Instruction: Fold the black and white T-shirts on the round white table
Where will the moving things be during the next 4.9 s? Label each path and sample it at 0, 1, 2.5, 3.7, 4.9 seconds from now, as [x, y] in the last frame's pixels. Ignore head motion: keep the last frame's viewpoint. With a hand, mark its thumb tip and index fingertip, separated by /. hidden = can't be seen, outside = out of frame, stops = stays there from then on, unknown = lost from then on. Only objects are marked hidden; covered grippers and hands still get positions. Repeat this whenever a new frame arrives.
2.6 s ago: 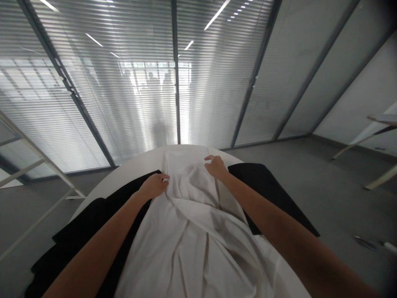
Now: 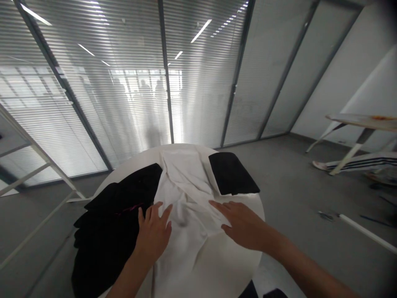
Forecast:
white T-shirt: [185, 209] [190, 207] [192, 222] [187, 225] [189, 216]
left hand: [166, 220]/[172, 206] [195, 251]/[197, 258] [184, 242]/[194, 239] [163, 215]/[168, 215] [167, 170]/[166, 170]
right hand: [226, 226]/[210, 202] [233, 234]/[221, 220] [231, 272]/[211, 249] outside/[219, 287] [157, 285]/[160, 278]

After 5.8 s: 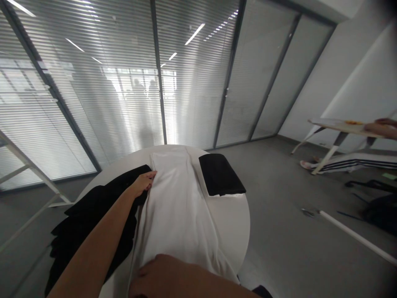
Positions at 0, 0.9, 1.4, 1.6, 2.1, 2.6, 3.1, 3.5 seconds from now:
white T-shirt: [177, 217] [174, 215] [175, 214] [175, 212] [176, 208] [174, 197] [173, 190] [173, 192]
left hand: [154, 182]/[156, 173] [152, 182]/[157, 177] [150, 182]/[155, 176] [149, 182]/[155, 177] [153, 171]/[154, 174] [151, 157]/[151, 159] [158, 161]/[156, 160] [155, 159]/[155, 161]
right hand: outside [189, 243]/[183, 237] [213, 248]/[209, 235] [218, 254]/[212, 236] [191, 192]/[188, 191] [176, 153]/[176, 156] [180, 155]/[181, 156] [186, 150]/[187, 149]

